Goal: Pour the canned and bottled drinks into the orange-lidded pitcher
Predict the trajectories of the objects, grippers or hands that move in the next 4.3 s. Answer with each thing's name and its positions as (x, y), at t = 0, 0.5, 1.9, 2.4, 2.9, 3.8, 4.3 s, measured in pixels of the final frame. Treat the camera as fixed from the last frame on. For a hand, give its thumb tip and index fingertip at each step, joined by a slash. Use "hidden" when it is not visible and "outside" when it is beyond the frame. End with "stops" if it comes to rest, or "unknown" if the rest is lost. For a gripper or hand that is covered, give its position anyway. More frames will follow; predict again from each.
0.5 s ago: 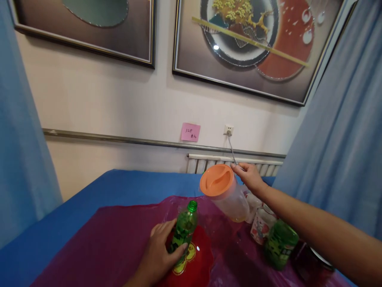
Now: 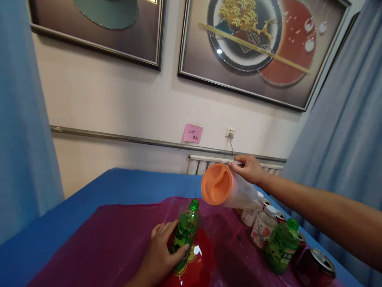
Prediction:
green plastic bottle: (187, 228) (186, 234) (186, 237) stops
left hand: (184, 244)/(182, 222) (184, 247)/(182, 223) (183, 252)/(185, 228) (184, 253)/(186, 229) (184, 254)/(186, 231) stops
right hand: (227, 164)/(241, 169) (222, 164)/(238, 169) (217, 168)/(234, 170) (217, 169)/(233, 171) (217, 169)/(234, 171) stops

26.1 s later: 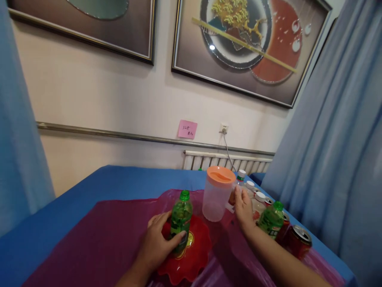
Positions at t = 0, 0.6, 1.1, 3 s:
green plastic bottle: (181, 221) (184, 221) (192, 222) (291, 248)
left hand: (179, 231)/(173, 213) (182, 232)/(175, 213) (189, 236)/(182, 214) (152, 222)/(151, 208)
right hand: (237, 188)/(234, 197) (236, 199)/(240, 194) (188, 245)/(194, 209) (243, 268)/(239, 243)

